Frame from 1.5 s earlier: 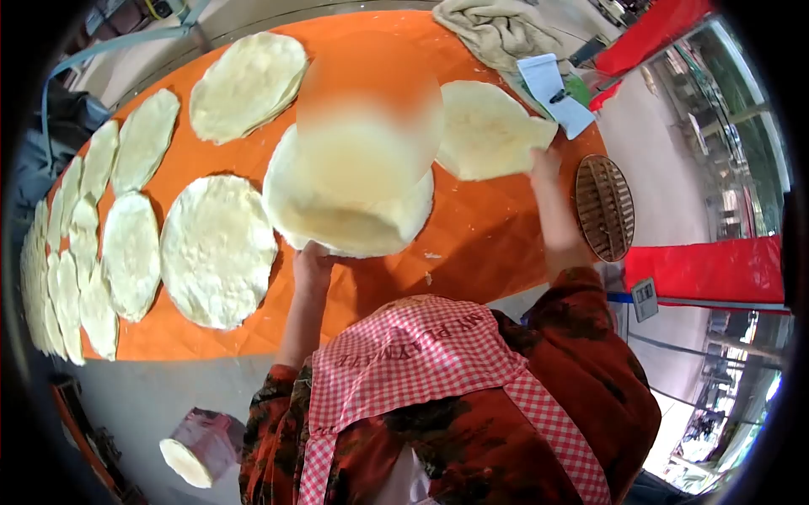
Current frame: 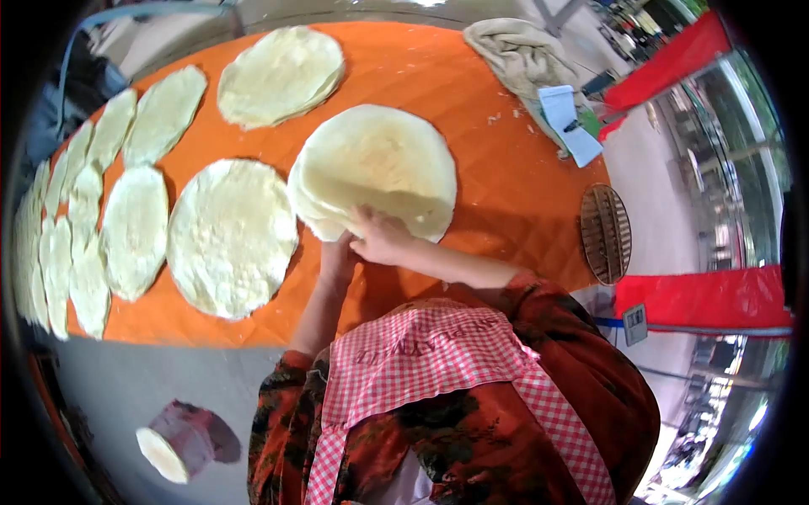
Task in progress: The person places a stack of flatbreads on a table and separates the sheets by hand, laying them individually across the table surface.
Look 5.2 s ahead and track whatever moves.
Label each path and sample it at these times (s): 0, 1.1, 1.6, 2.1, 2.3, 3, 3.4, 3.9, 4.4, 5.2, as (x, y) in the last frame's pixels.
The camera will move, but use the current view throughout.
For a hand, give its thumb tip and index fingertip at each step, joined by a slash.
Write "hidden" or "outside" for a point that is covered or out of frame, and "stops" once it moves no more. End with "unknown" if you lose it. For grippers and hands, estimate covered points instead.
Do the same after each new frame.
pale round flatbread: (377, 167) (492, 143) stops
pale round flatbread: hidden (350, 175) (458, 73) (463, 87) stops
pale round flatbread: (281, 76) (281, 76) (281, 76) (281, 76) (282, 77) (226, 113) (264, 197) (272, 197) (288, 189) (516, 210)
left hand: (352, 229)/(351, 215) (299, 224)/(313, 218) (350, 230)/(343, 224) (349, 231)/(341, 223) (348, 231)/(339, 223) (184, 222)/(217, 194) (198, 249)/(231, 226) (196, 251)/(232, 226) (249, 257)/(255, 246) (205, 282)/(216, 263)
right hand: (356, 243)/(357, 208) (358, 197)/(348, 196) (517, 79)/(519, 80) (326, 68)/(336, 75) (321, 67)/(330, 73) (197, 176)/(187, 157) (240, 271)/(237, 234) (244, 263)/(246, 234) (249, 256)/(250, 250) (516, 271)/(517, 272)

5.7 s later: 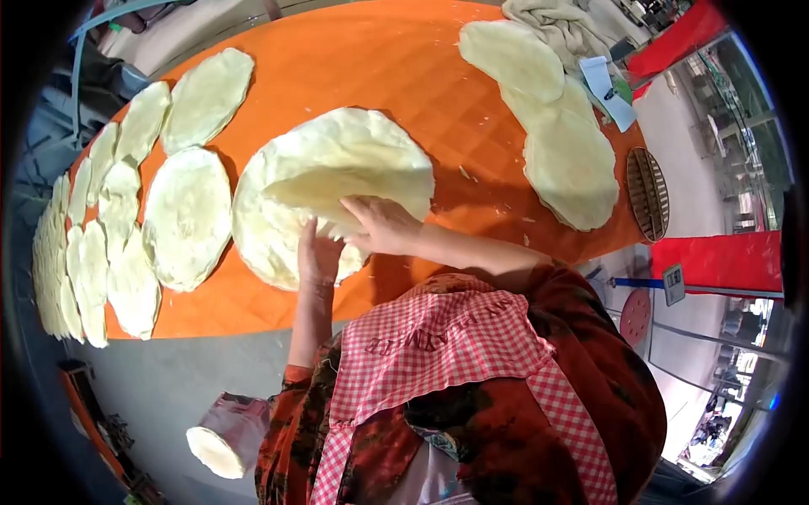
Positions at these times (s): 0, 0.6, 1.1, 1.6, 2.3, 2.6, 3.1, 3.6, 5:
pale round flatbread: (348, 174) (332, 174) (337, 175) (323, 106) (560, 118) stops
pale round flatbread: hidden hidden hidden (339, 228) (308, 136) outside (466, 26) stops
pale round flatbread: (265, 234) (265, 234) (265, 234) (265, 234) (265, 234) (265, 234) (265, 234) (265, 234) (268, 213)
left hand: (311, 218)/(324, 207) (328, 238)/(317, 223) (323, 239)/(328, 228) (341, 258)/(336, 247) (332, 192)/(336, 173) (428, 166)/(422, 150) (446, 166)/(440, 150) (378, 210)/(383, 197) (244, 249)/(266, 234)
right hand: (349, 237)/(345, 206) (343, 214)/(344, 212) (352, 215)/(356, 213) (333, 176)/(336, 175) (340, 98)/(340, 99) outside (499, 48)/(500, 51) (394, 188)/(395, 191) (275, 243)/(280, 242)

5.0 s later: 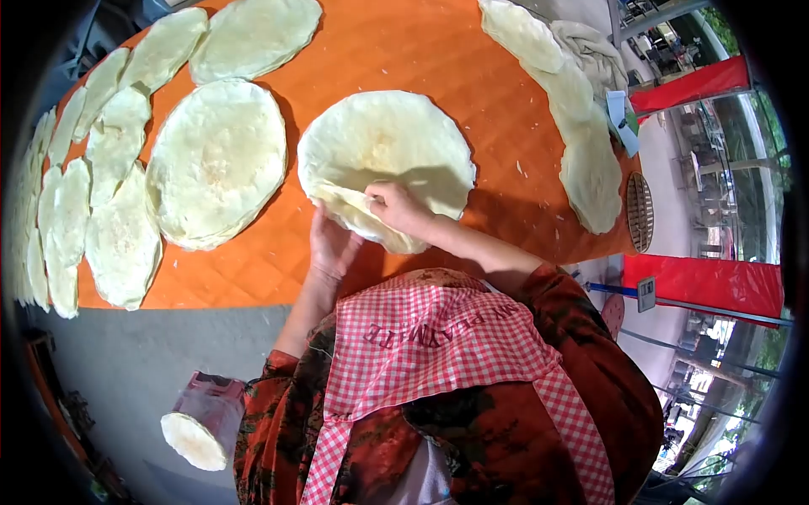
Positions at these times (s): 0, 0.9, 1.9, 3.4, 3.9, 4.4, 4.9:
pale round flatbread: (386, 167) (503, 143) (597, 212) (597, 212) hidden hidden hidden
pale round flatbread: hidden (348, 186) (373, 176) (489, 108) (555, 119) stops
pale round flatbread: hidden hidden hidden (313, 191) (334, 194) (339, 156) (473, 20)
left hand: (324, 204)/(348, 191) (307, 238)/(311, 229) (331, 224)/(337, 212) (300, 231)/(298, 227) (321, 246)/(311, 234) (331, 166)/(345, 156) (343, 186)/(336, 179)
right hand: (367, 202)/(368, 202) (542, 147)/(539, 141) (402, 231)/(397, 210) (560, 113)/(555, 103) (586, 147)/(590, 147) (372, 134)/(370, 122) (554, 37)/(550, 33)

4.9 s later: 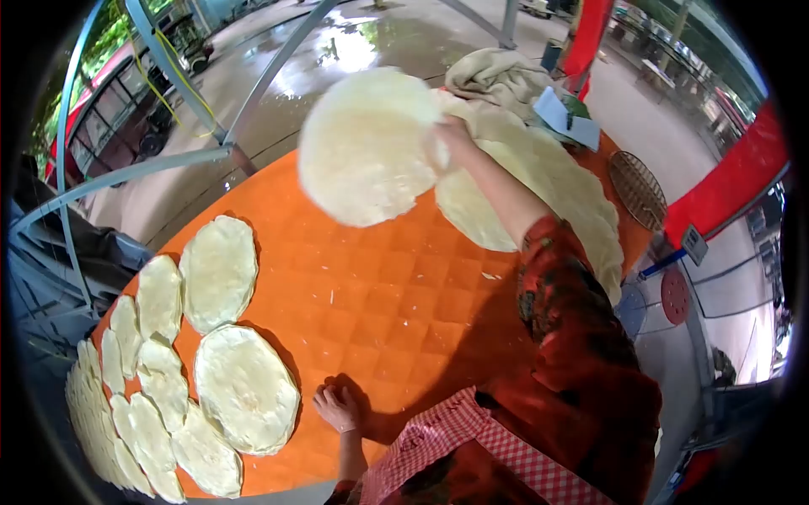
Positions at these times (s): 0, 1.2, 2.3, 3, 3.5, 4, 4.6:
pale round flatbread: (373, 146) (421, 135) (421, 135) (421, 135) (421, 135) hidden hidden
pale round flatbread: (219, 273) (196, 275) (263, 380) (267, 370) (270, 227) (331, 160) (331, 160)
pale round flatbread: hidden hidden hidden hidden (279, 371) (273, 370) (281, 237)
left hand: (341, 390)/(332, 388) (331, 398)/(322, 392) (243, 425)/(253, 409) (265, 416)/(261, 407) (271, 425)/(269, 420) (269, 429)/(265, 418) (247, 435)/(247, 425)
right hand: (431, 131)/(426, 128) (189, 246)/(187, 240) (264, 415)/(265, 404) (273, 432)/(267, 408) (276, 189)/(272, 180) (309, 329)/(302, 318) (327, 205)/(320, 196)

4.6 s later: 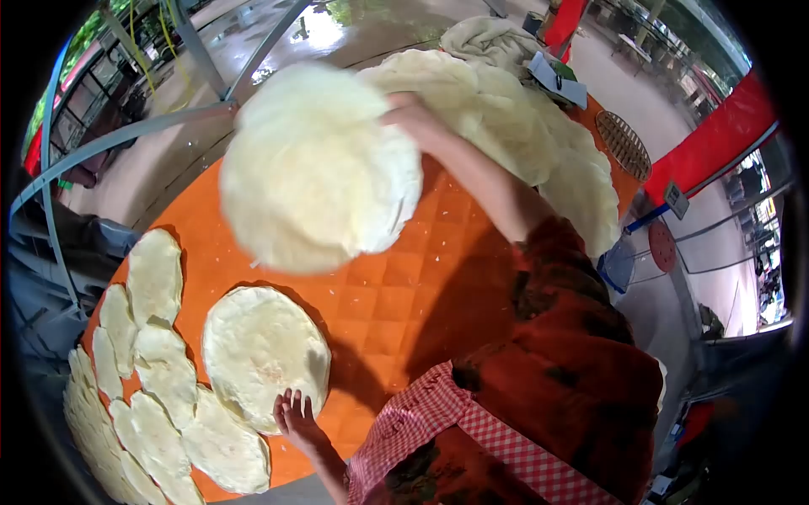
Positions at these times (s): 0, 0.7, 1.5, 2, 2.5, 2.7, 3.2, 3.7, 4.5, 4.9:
pale round flatbread: (319, 168) (413, 154) stops
pale round flatbread: (265, 359) (259, 371) (274, 391) (285, 380) (291, 364) (304, 353) (456, 160) (481, 188) stops
left hand: (283, 406)/(279, 395) (292, 447)/(289, 441) (256, 435)/(266, 404) (273, 434)/(286, 405) (296, 425)/(295, 409) (313, 414)/(305, 401) (318, 437)/(311, 424) (295, 445)/(295, 427) (308, 428)/(298, 417) (304, 432)/(298, 420)
right hand: (378, 128)/(367, 122) (306, 340)/(312, 334) (313, 434)/(299, 420) (308, 423)/(298, 406) (306, 402)/(309, 397) (300, 400)/(303, 399) (527, 175)/(527, 165) (323, 438)/(303, 415) (317, 423)/(322, 415) (320, 424)/(325, 415)

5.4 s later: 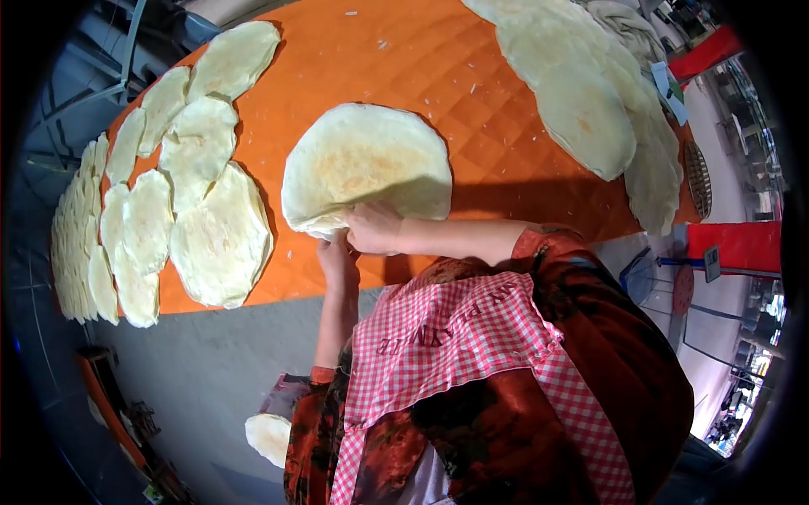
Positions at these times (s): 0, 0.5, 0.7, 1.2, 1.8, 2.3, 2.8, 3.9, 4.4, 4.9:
pale round flatbread: (367, 169) (435, 104) (473, 124) (615, 196) (626, 191) stops
pale round flatbread: hidden (348, 208) (354, 206) (413, 202) (628, 153) (567, 187) stops
stack of pale flatbreads: (221, 237) (221, 237) (221, 237) (221, 237) (221, 237) (221, 237) (221, 237) (298, 150) (308, 173) (315, 172)
left hand: (342, 229)/(342, 222) (313, 268)/(317, 257) (309, 268)/(312, 258) (359, 243)/(355, 231) (636, 118)/(615, 84) (444, 257)/(444, 251) (318, 292)/(316, 287) (219, 212)/(243, 190) (241, 213)/(272, 200) (276, 221)/(278, 210)
right hand: (351, 233)/(354, 220) (506, 99)/(498, 86) (545, 124)/(542, 115) (648, 171)/(658, 155) (624, 145)/(619, 129) (610, 216)/(616, 206) (537, 160)/(540, 151) (255, 229)/(249, 219) (267, 231)/(272, 210) (286, 216)/(291, 214)

